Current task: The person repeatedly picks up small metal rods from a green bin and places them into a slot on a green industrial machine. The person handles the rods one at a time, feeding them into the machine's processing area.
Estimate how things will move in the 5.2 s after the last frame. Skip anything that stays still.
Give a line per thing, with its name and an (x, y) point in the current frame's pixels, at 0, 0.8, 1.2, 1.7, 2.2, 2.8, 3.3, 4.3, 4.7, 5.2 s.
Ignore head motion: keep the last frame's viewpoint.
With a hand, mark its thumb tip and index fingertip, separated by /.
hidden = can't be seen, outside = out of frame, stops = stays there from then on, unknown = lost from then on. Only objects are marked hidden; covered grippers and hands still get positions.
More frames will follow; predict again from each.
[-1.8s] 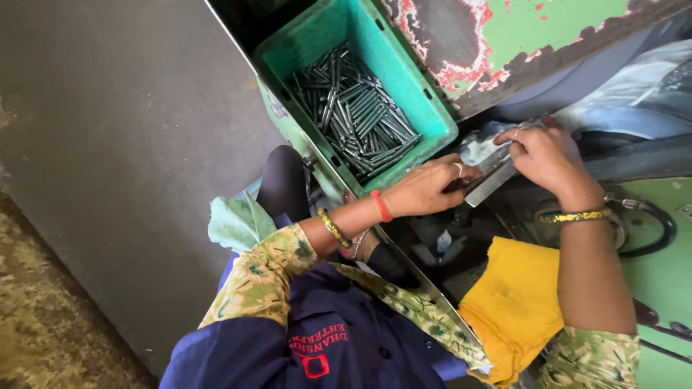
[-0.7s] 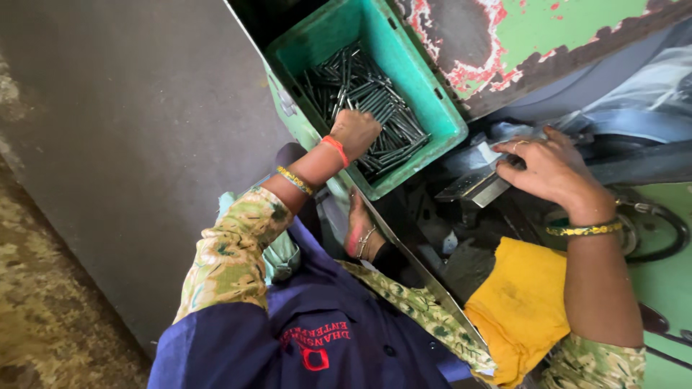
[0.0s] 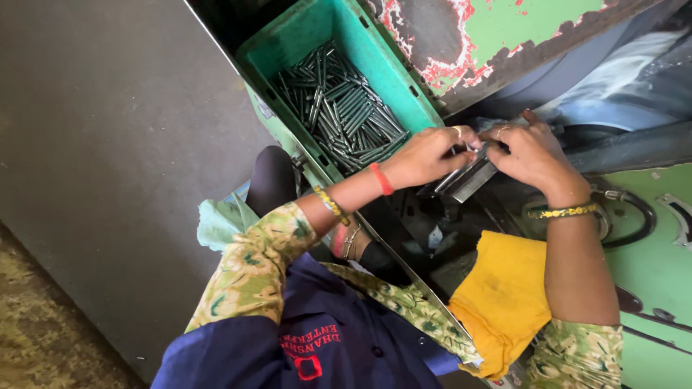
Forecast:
small metal rod: (456, 174) (470, 146) (458, 145) hidden hidden hidden hidden hidden hidden hidden
left hand: (474, 158)/(476, 145) (478, 166)/(473, 153) (475, 158)/(477, 144) (462, 165)/(463, 155) (372, 136)/(375, 132) (367, 153)/(361, 145) (450, 178)/(459, 163) (454, 167)/(459, 150) (400, 110)/(412, 90) (385, 134)/(388, 131)
right hand: (493, 148)/(486, 137) (499, 145)/(487, 137) (502, 138)/(487, 133) (470, 158)/(468, 141) (472, 165)/(470, 151) (479, 154)/(477, 146) (493, 144)/(484, 140) (493, 126)/(479, 121) (464, 166)/(467, 154) (482, 145)/(482, 136)

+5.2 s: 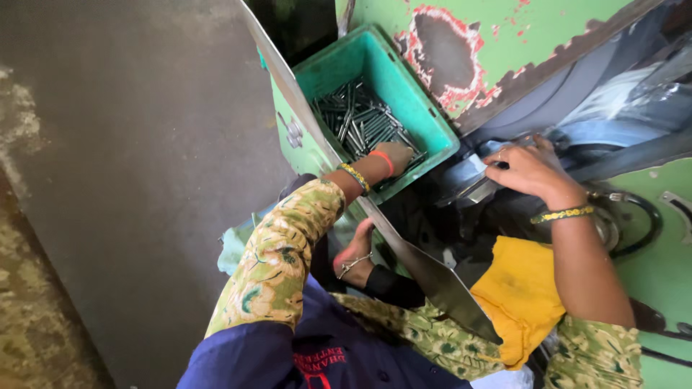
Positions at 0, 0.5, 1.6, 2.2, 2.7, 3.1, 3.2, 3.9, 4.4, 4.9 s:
left hand: (399, 162)/(401, 160) (396, 153)/(395, 154) (467, 185)/(475, 176) (464, 199)/(475, 191) (446, 138)/(459, 130) (393, 169)/(393, 168) (401, 165)/(401, 162) (404, 158)/(404, 149) (478, 197)/(481, 184) (467, 198)/(471, 183)
right hand: (488, 171)/(487, 164) (496, 161)/(494, 157) (508, 158)/(495, 155) (507, 157)/(494, 153) (479, 191)/(483, 183) (483, 181)/(483, 172) (485, 179)/(487, 170) (497, 170)/(495, 165) (498, 167)/(495, 162) (507, 163)/(496, 160)

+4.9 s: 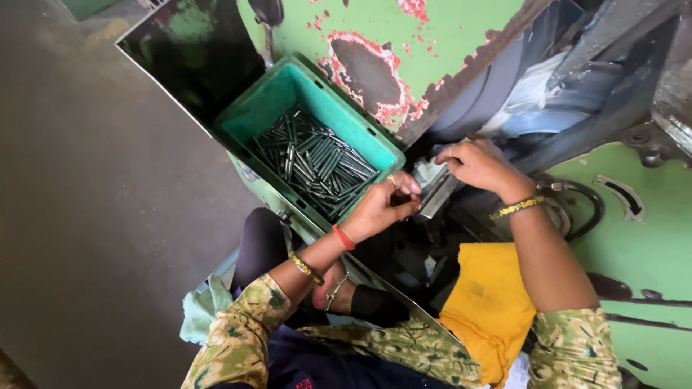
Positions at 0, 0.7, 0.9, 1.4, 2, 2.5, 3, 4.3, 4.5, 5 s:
left hand: (416, 207)/(417, 192) (390, 186)/(397, 168) (358, 187)/(353, 182) (311, 190)/(319, 187) (311, 183)/(310, 184) (323, 192)/(311, 178) (355, 171)/(358, 163) (374, 184)/(378, 173) (351, 175)/(352, 173) (332, 184)/(330, 183)
right hand: (450, 162)/(440, 161) (417, 194)/(433, 186) (423, 184)/(435, 180) (418, 172)/(428, 171) (420, 170)/(427, 168) (417, 165)/(425, 164) (435, 165)/(431, 167) (422, 187)/(423, 176) (423, 181)/(424, 170) (431, 171)/(427, 165)

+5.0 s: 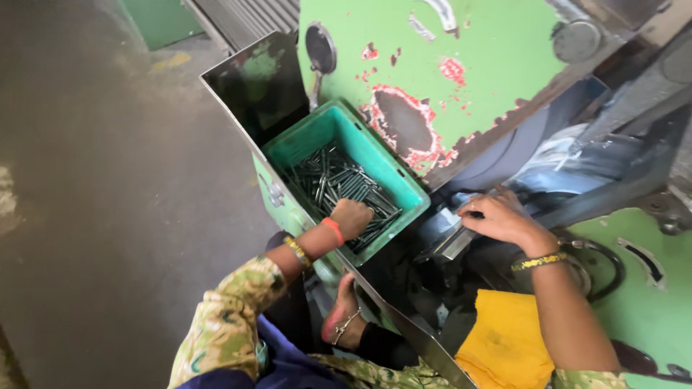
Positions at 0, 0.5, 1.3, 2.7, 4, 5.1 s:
left hand: (363, 220)/(362, 218) (433, 245)/(437, 236) (443, 245)/(443, 222) (377, 204)/(375, 198) (417, 237)/(421, 221) (359, 205)/(359, 201)
right hand: (465, 220)/(462, 214) (469, 214)/(463, 213) (464, 232)/(463, 220) (471, 224)/(465, 217) (466, 237)/(464, 222) (473, 227)/(468, 219)

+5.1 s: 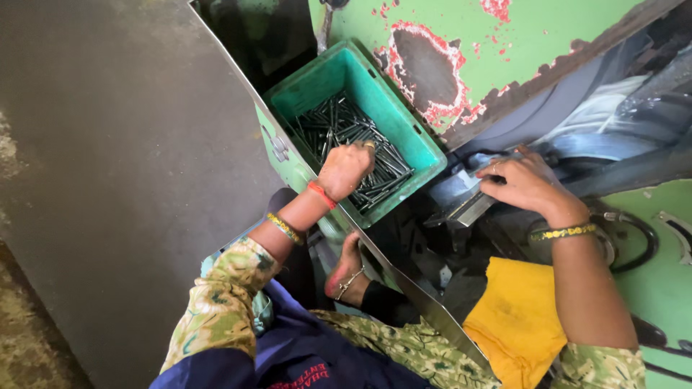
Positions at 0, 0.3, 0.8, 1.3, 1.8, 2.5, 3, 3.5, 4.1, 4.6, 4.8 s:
small metal rod: hidden hidden (414, 176) (474, 193) hidden hidden hidden hidden hidden hidden hidden
left hand: (364, 158)/(364, 154) (365, 183)/(370, 181) (406, 188)/(410, 175) (447, 216)/(467, 201) (445, 182)/(454, 152) (446, 238)/(462, 205) (478, 232)/(494, 199) (506, 220)/(521, 183) (409, 158)/(404, 137) (366, 158)/(364, 162) (384, 175)/(381, 170)
right hand: (484, 186)/(480, 177) (485, 184)/(480, 176) (488, 179)/(479, 177) (491, 172)/(479, 171) (456, 217)/(462, 189) (466, 207)/(468, 191) (466, 204)/(468, 187) (470, 199)/(474, 185) (478, 188)/(477, 183) (483, 185)/(479, 182) (486, 182)/(477, 180)

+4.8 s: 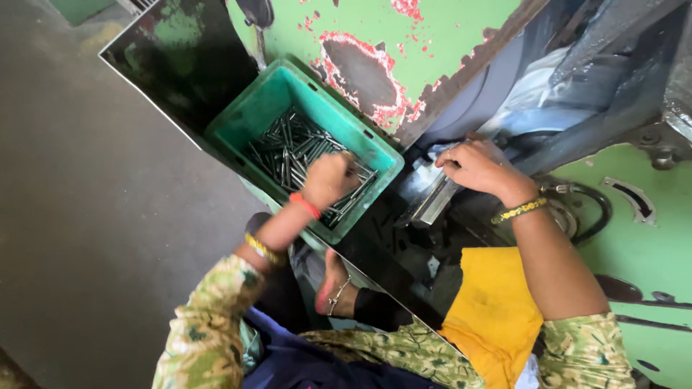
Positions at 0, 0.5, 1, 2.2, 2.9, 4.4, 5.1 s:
left hand: (352, 176)/(348, 173) (424, 210)/(432, 192) (408, 186)/(416, 171) (352, 184)/(346, 181) (422, 205)/(426, 186) (403, 202)/(411, 167) (334, 164)/(335, 161)
right hand: (449, 165)/(441, 165) (454, 155)/(445, 156) (435, 193)/(435, 175) (444, 178)/(443, 166) (450, 162)/(448, 152) (438, 186)/(434, 172) (446, 177)/(441, 169)

